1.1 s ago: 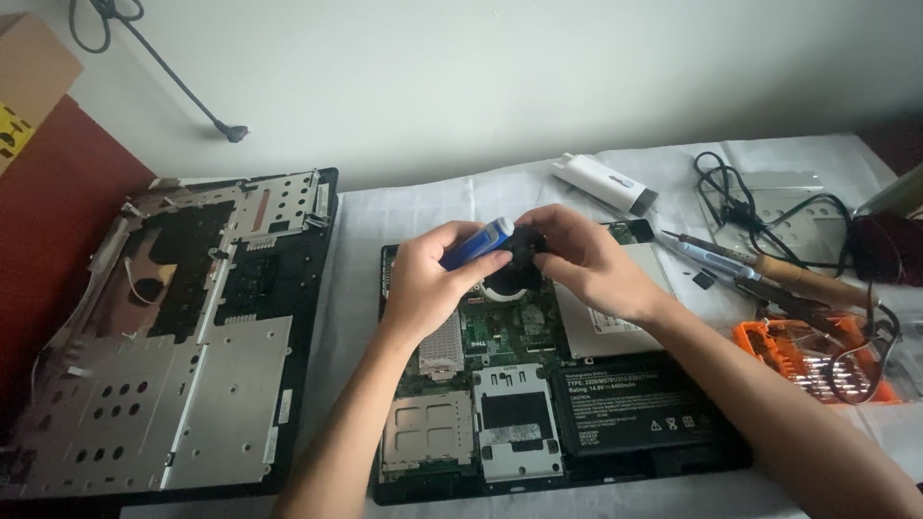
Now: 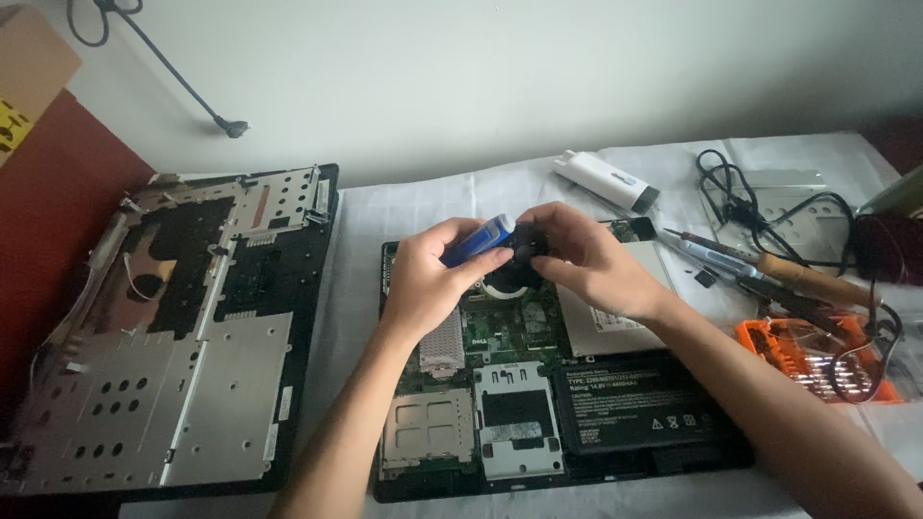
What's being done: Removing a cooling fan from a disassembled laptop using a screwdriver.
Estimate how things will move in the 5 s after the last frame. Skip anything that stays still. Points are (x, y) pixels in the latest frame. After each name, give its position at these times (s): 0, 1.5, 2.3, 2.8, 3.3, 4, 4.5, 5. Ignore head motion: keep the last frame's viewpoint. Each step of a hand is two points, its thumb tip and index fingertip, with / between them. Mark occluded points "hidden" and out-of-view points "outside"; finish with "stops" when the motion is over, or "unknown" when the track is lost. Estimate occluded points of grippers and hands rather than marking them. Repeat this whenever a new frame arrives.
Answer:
black laptop cooling fan: (518, 258) (245, 351) (260, 343) stops
blue-handled screwdriver: (463, 249) (460, 243) (409, 211) (376, 207) (428, 241) (441, 263) stops
copper heatsink with metal plate: hidden (448, 270) (448, 270) (448, 270) (448, 270) (472, 259) stops
left hand: (509, 253)/(494, 235) (489, 240)/(478, 231) (435, 209)/(448, 200) (382, 193)/(399, 174) (462, 237)/(437, 252) (449, 298)/(432, 278) (453, 299)/(439, 271) (452, 299)/(440, 268)
right hand: (533, 265)/(511, 229) (249, 341)/(264, 303) (458, 214)/(459, 202) (502, 246)/(500, 236) (506, 258)/(500, 245) (522, 232)/(519, 223) (527, 227)/(527, 221) (523, 227)/(526, 219)

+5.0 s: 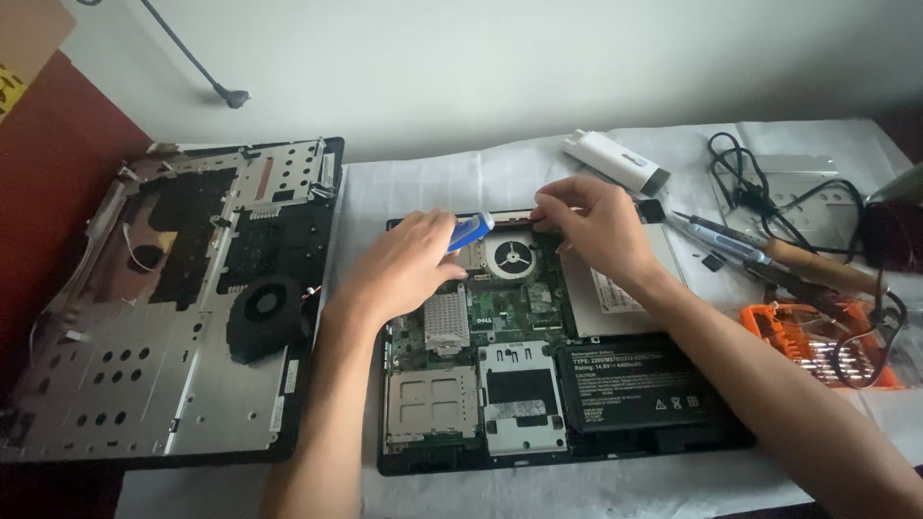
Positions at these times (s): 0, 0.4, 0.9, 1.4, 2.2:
blue-handled screwdriver: (454, 239) (458, 240) (454, 238) (423, 208) (396, 211)
left hand: (460, 274)/(448, 243) (463, 272)/(451, 240) (468, 260)/(451, 248) (458, 210)/(439, 205) (440, 195)/(413, 196)
right hand: (535, 203)/(537, 195) (536, 194)/(538, 194) (544, 189)/(543, 192) (537, 194)/(537, 195) (516, 250)/(518, 190)

